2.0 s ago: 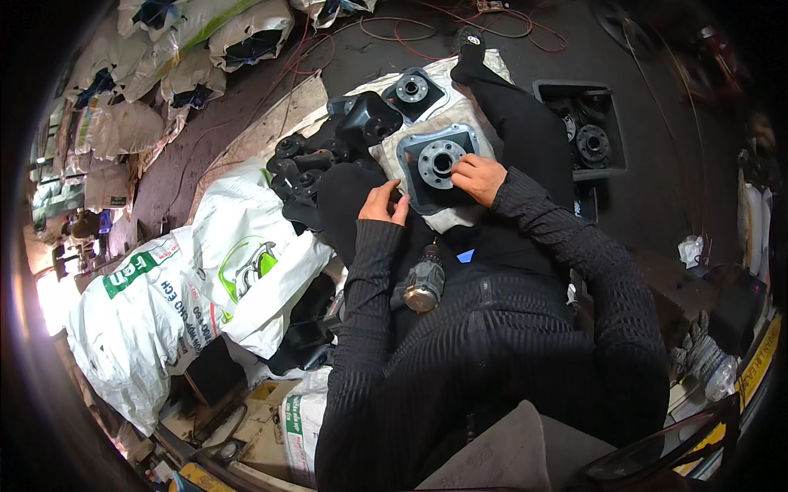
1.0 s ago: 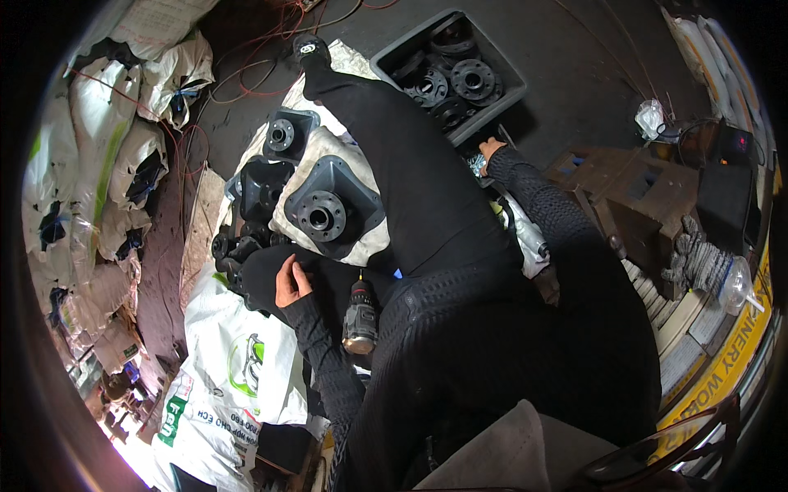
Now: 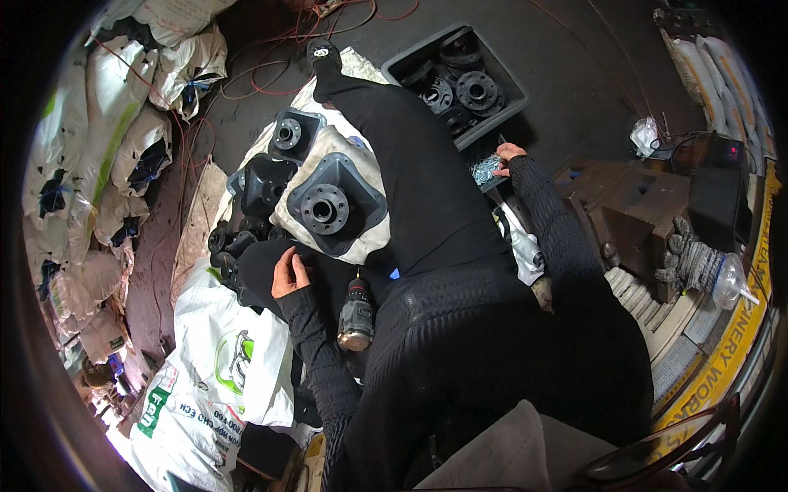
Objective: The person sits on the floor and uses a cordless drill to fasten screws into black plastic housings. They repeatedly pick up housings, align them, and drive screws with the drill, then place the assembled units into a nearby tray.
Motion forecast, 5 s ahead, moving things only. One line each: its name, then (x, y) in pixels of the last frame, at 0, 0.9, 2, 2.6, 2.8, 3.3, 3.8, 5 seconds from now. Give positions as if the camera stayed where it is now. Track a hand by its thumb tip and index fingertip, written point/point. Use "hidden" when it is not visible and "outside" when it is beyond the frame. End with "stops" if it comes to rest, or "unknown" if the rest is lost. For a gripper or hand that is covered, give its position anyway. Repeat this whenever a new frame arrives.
cordless drill: (356, 316) (356, 316) (356, 316) (356, 316) (356, 316) (356, 316) (356, 316) (306, 305)
handful of silver screws: (502, 144) (503, 169) (363, 223) (357, 189) (354, 190) (352, 193) (355, 194) (365, 198)
left hand: (295, 258)/(292, 250) (346, 251)/(343, 237) (307, 233)/(305, 227) (310, 212)/(305, 209) (300, 214)/(296, 209) (300, 212)/(302, 210) (296, 211)/(301, 209) (319, 320)/(303, 290)
right hand: (496, 155)/(495, 152) (510, 144)/(512, 155) (361, 216)/(350, 222) (337, 189)/(343, 197) (331, 193)/(339, 199) (328, 196)/(337, 204) (332, 201)/(345, 204) (342, 204)/(358, 203)

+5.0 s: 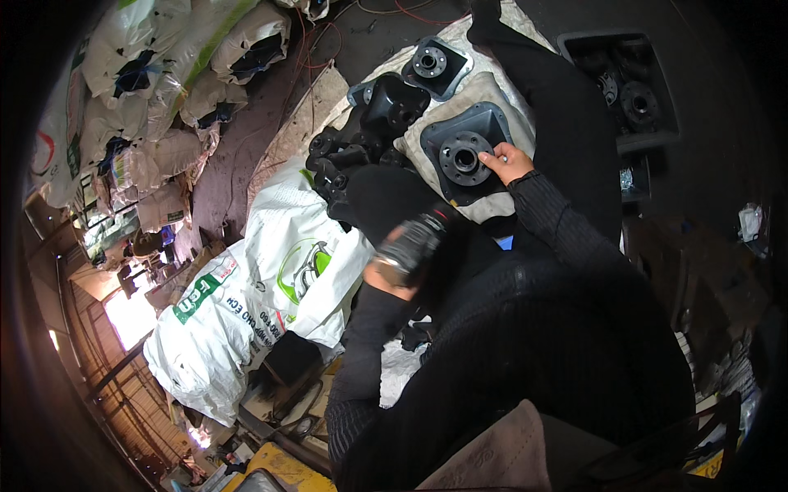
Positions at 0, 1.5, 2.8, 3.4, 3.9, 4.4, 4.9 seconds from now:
cordless drill: (412, 246) (402, 178) (440, 258) (424, 258) (414, 256) (403, 215) (411, 198)
handful of silver screws: (502, 159) (501, 167) (524, 195) (511, 202) hidden hidden hidden
left hand: (418, 264)/(413, 229) (399, 217)/(385, 195) (456, 267)/(455, 237) (437, 272)/(429, 236) (422, 282)/(418, 252) (415, 241)/(410, 212) (417, 237)/(414, 203)
right hand: (479, 156)/(493, 160) (477, 164)/(490, 170) (524, 152)/(490, 182) (502, 190)/(490, 187) (491, 198)/(478, 192) (511, 163)/(505, 162) (491, 151)/(491, 151)

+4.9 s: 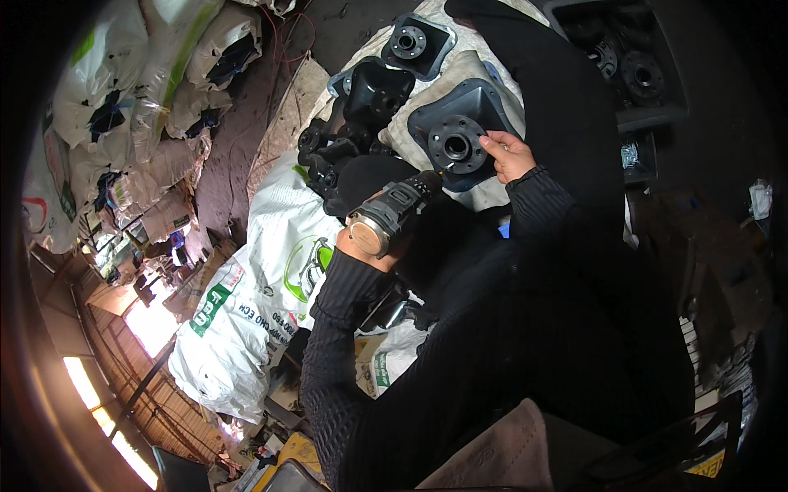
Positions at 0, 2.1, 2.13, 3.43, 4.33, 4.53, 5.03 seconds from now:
cordless drill: (390, 214) (410, 241) (409, 242) (413, 217) (401, 205) (400, 228) (426, 242)
black plastic horn housing: (465, 133) (466, 149) (466, 149) (463, 127) stops
handful of silver screws: hidden (512, 213) (511, 214) hidden hidden hidden (508, 198)
left hand: (404, 246)/(398, 211) (433, 287)/(427, 262) (432, 289)/(425, 265) (433, 224)/(433, 190) (428, 240)/(419, 204) (431, 261)/(440, 234) (446, 288)/(433, 255)
right hand: (480, 139)/(481, 137) (497, 195)/(485, 193) (497, 196)/(485, 194) (463, 166)/(463, 169) (461, 162)/(462, 165) (492, 153)/(480, 158) (502, 173)/(482, 172)

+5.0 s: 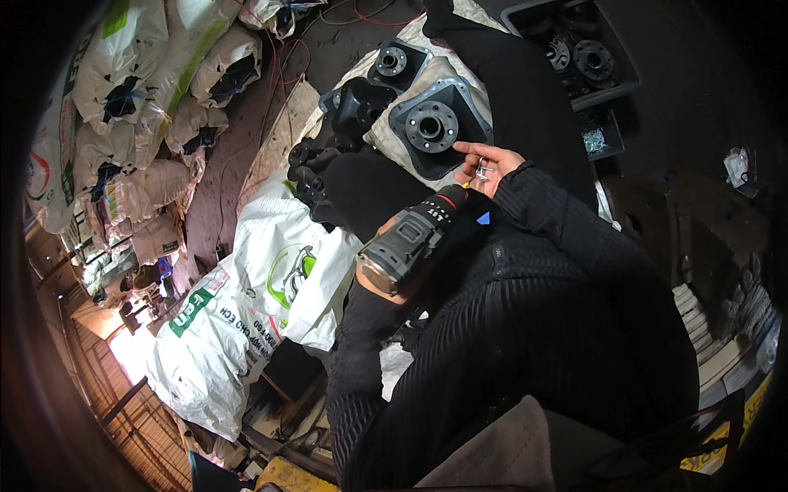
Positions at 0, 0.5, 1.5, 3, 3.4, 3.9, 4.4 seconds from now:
cordless drill: (409, 240) (393, 235) (381, 208) (389, 183) (447, 259) (430, 287) (430, 287)
black plastic horn housing: (440, 127) (440, 127) (440, 127) (436, 119) (409, 121) (269, 251) (297, 197)
left hand: (428, 254)/(413, 217) (408, 243)/(395, 209) (394, 207)/(393, 177) (409, 185)/(393, 152) (427, 281)/(403, 238) (274, 255)/(281, 257) (305, 201)/(300, 206)
right hand: (473, 147)/(456, 151) (457, 150)/(448, 154) (459, 144)/(448, 145) (442, 139)/(447, 139) (444, 122)/(450, 121) (499, 208)/(503, 204) unknown

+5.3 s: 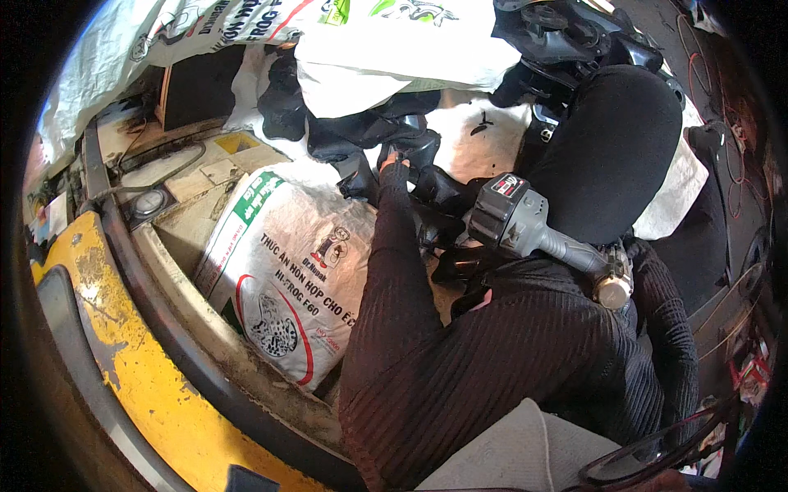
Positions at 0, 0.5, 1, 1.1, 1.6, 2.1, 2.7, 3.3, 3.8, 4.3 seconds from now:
cordless drill: (548, 240) (548, 240) (548, 240) (548, 240) (548, 240) (548, 240) (585, 235) (611, 207) (620, 210) (624, 204)
black plastic horn housing: (412, 148) (428, 157) (425, 101) (572, 82) (661, 180) stops
round black flange with holes: hidden hidden hidden hidden (696, 285) (726, 283) (678, 192) (684, 196) stops
left hand: (405, 159)/(396, 156) (413, 155)/(418, 159) (422, 82)/(427, 70) (568, 69)/(568, 58) (661, 188)/(666, 181) (645, 189)/(649, 179) (586, 252)/(619, 223) (651, 253)/(667, 199) (641, 261)/(676, 214) (649, 268)/(674, 204)

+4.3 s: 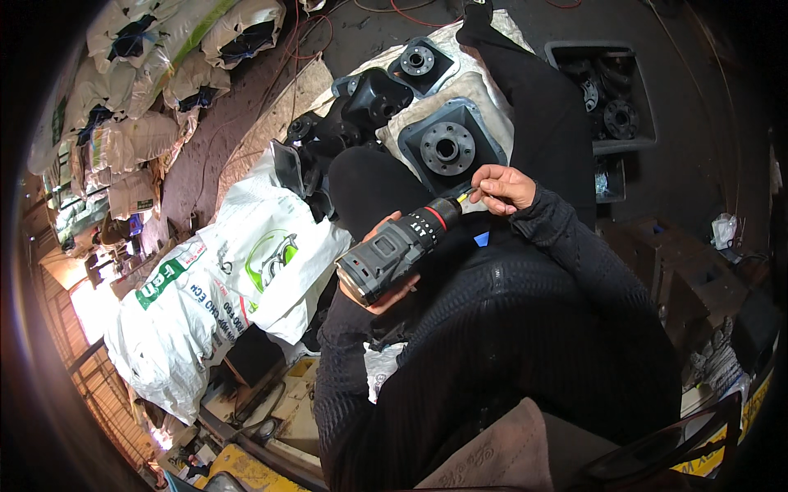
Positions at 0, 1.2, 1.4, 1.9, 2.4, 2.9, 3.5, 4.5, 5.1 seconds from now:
cordless drill: (396, 250) (375, 248) (354, 213) (359, 188) (350, 177) (350, 174) (351, 171) (365, 179) (411, 260)
left hand: (409, 283)/(391, 217) (379, 246)/(374, 212) (372, 232)/(366, 201) (378, 207)/(371, 173) (376, 182)/(380, 160) (384, 172)/(395, 153) (392, 166)/(404, 153) (385, 201)/(371, 177) (410, 266)/(414, 230)
right hand: (483, 183)/(464, 176) (480, 172)/(466, 186) (482, 150)/(481, 154) (454, 144)/(461, 153) (446, 140)/(453, 148) (445, 139)/(453, 151) (445, 148)/(452, 153) (452, 149)/(461, 154) (492, 174)/(475, 154)

